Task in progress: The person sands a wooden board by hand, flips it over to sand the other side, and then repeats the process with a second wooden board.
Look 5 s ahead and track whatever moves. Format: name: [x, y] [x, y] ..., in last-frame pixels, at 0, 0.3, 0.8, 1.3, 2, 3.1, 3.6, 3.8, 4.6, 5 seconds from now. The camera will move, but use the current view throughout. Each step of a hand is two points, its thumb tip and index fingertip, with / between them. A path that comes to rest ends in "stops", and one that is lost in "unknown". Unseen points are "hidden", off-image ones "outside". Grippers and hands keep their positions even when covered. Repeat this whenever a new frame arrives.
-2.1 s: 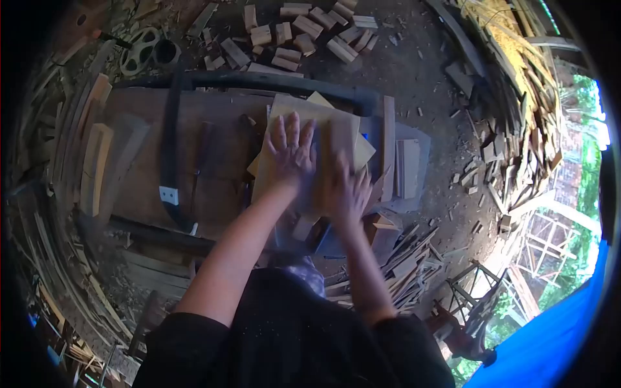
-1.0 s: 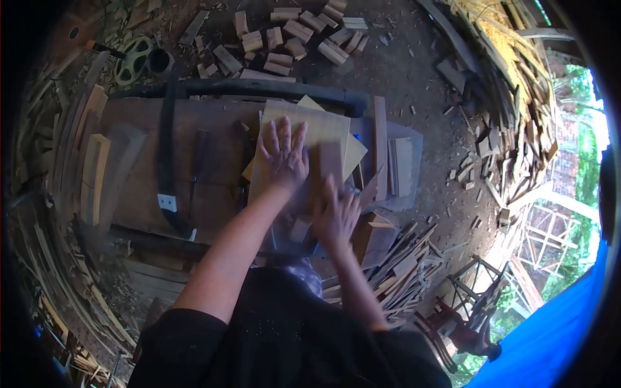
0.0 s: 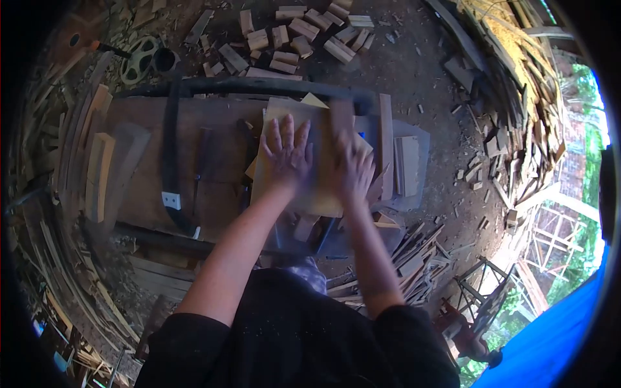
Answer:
wooden sanding block wrapped with sandpaper: [344, 136] [343, 123] [342, 140] [343, 151] [361, 95] [357, 84] [408, 186] [405, 192] [373, 194] [380, 186]
square pale yellow wooden board: [304, 155] [303, 154] [301, 154] [301, 154] [302, 156] [303, 158] [306, 158] [306, 160] [302, 158] [307, 175]
left hand: [309, 146]/[307, 121] [304, 147]/[306, 120] [309, 144]/[305, 120] [309, 144]/[305, 120] [307, 147]/[304, 123] [311, 148]/[306, 123] [350, 185]/[347, 153] [347, 206]/[348, 175] [269, 185]/[243, 172] [322, 217]/[313, 212]
right hand: [335, 157]/[344, 135] [335, 143]/[346, 120] [332, 161]/[345, 138] [335, 171]/[346, 147] [348, 114]/[359, 97] [348, 94]/[358, 79] [413, 191]/[414, 177] [408, 198]/[410, 184] [369, 201]/[378, 187] [376, 194]/[385, 182]

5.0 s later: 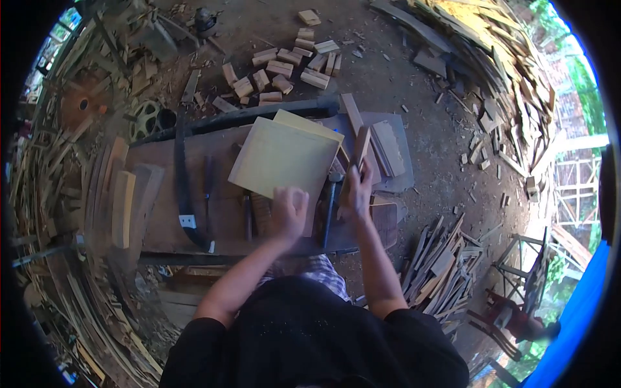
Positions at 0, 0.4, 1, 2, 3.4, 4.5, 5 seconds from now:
wooden sanding block wrapped with sandpaper: [356, 163] [349, 132] [331, 156] [324, 177] [392, 152] [393, 157] [393, 157]
right hand: [353, 169]/[361, 159] [337, 146]/[349, 134] [320, 175]/[328, 156] [312, 202]/[322, 180] [387, 166]/[397, 150] [321, 188]/[331, 175] [329, 198]/[330, 184]

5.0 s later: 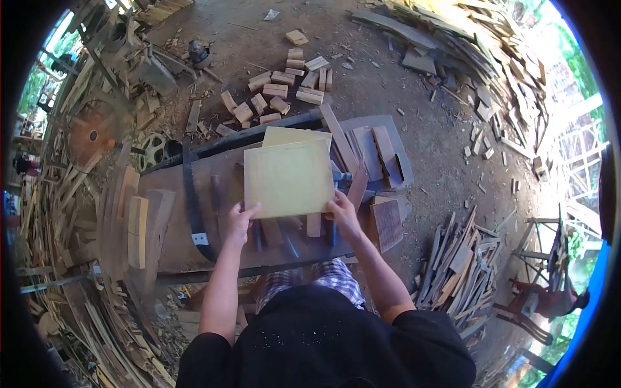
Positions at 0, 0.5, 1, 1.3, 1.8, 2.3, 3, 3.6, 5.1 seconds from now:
wooden sanding block wrapped with sandpaper: [388, 155] [388, 155] [388, 155] [388, 155] [388, 155] [388, 155] [385, 152] [325, 169] [318, 158]
square pale yellow wooden board: [288, 179] [286, 183] [291, 162] [287, 169] [256, 171] [287, 180] [288, 178] stops
left hand: [258, 205]/[253, 204] [253, 216]/[248, 203] [257, 184]/[256, 178] [249, 184]/[247, 172] [240, 133]/[228, 137] [304, 124]/[296, 128] [291, 155]/[271, 142] [289, 157]/[276, 142] [290, 158]/[277, 142]
right hand: [329, 201]/[329, 188] [334, 210]/[332, 195] [336, 173]/[333, 167] [330, 175]/[335, 168] [297, 192]/[286, 206] [332, 191]/[329, 198] [382, 164]/[399, 152] [326, 191]/[324, 173] [319, 177]/[313, 159]

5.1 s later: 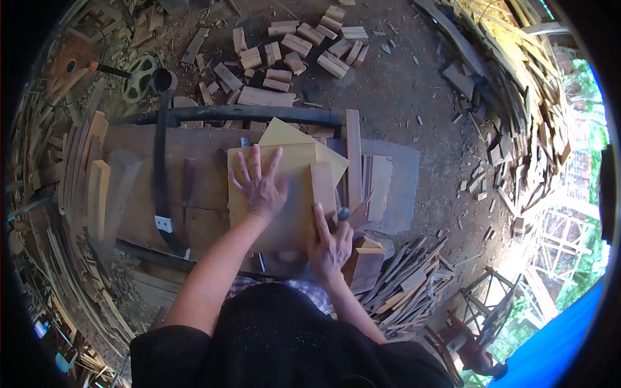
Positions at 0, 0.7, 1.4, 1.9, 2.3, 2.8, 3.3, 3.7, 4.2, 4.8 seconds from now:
wooden sanding block wrapped with sandpaper: [324, 202] [357, 224] [367, 313] [372, 327] [350, 300] [327, 193] [324, 153] [332, 194] [308, 149] [306, 120]
right hand: [316, 223]/[318, 201] [362, 234]/[364, 223] [370, 324]/[359, 306] [375, 336]/[367, 321] [351, 310]/[347, 299] [317, 211]/[325, 193] [315, 173]/[323, 152] [319, 220]/[328, 197] [305, 175]/[308, 149] [298, 143]/[303, 120]

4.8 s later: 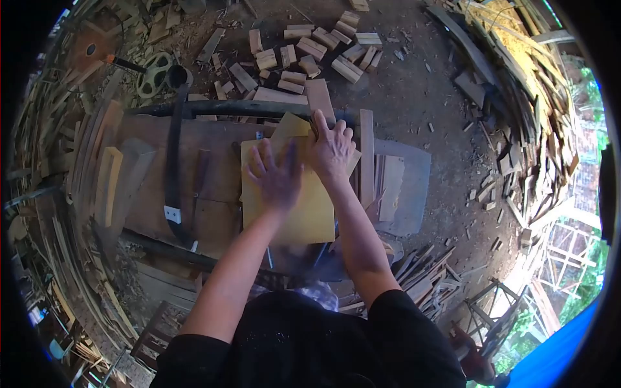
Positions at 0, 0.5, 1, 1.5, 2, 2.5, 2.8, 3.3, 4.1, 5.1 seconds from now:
wooden sanding block wrapped with sandpaper: [322, 114] [327, 115] [336, 132] [340, 155] [340, 152] [371, 260] [374, 258] [354, 261] [332, 216] [332, 209]
square pale yellow wooden board: [287, 190] [288, 190] [288, 189] [290, 188] [291, 189] [292, 193] [288, 203] [288, 203] [288, 190] [288, 193]
left hand: [300, 167]/[288, 142] [301, 166]/[289, 142] [304, 167]/[291, 142] [303, 163]/[290, 138] [303, 164]/[290, 140] [301, 179]/[294, 158] [353, 329]/[351, 325] outside [263, 182]/[239, 179] [295, 164]/[277, 139]
right hand: [314, 137]/[319, 115] [317, 138]/[327, 117] [327, 152]/[335, 134] [330, 178]/[338, 159] [333, 178]/[339, 157] [363, 278]/[382, 258] [369, 275]/[379, 259] [353, 275]/[353, 263] [326, 238]/[353, 219] [327, 235]/[354, 217]

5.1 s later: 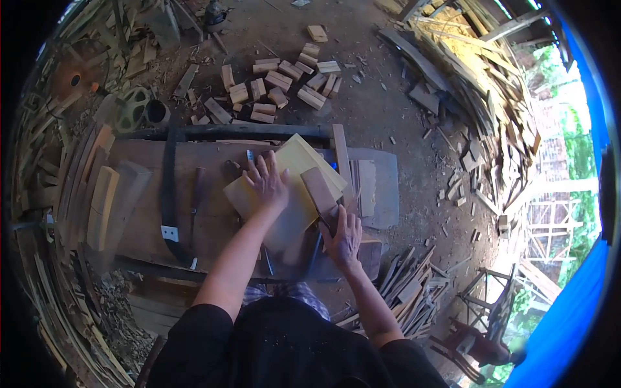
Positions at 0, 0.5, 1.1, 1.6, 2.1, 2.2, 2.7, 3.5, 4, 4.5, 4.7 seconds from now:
wooden sanding block wrapped with sandpaper: [324, 202] [321, 189] [317, 177] [352, 198] [351, 193] [332, 200] [276, 205] [279, 234] [290, 225] [289, 236] [296, 233]
left hand: [286, 172]/[269, 151] [285, 173]/[270, 152] [284, 173]/[269, 152] [285, 171]/[269, 150] [302, 183]/[289, 171] [315, 192]/[305, 184] [279, 203]/[284, 194] [280, 219]/[252, 190] [281, 221]/[259, 198] [268, 222]/[256, 211] [277, 221]/[266, 207]
right hand: [323, 225]/[343, 205] [323, 207]/[335, 192] [319, 196]/[330, 177] [355, 217]/[365, 198] [351, 202]/[346, 196] [338, 205]/[331, 197] [285, 237]/[300, 202] [282, 255]/[290, 222] [286, 261]/[295, 223] [288, 263]/[306, 230] [299, 252]/[311, 222]

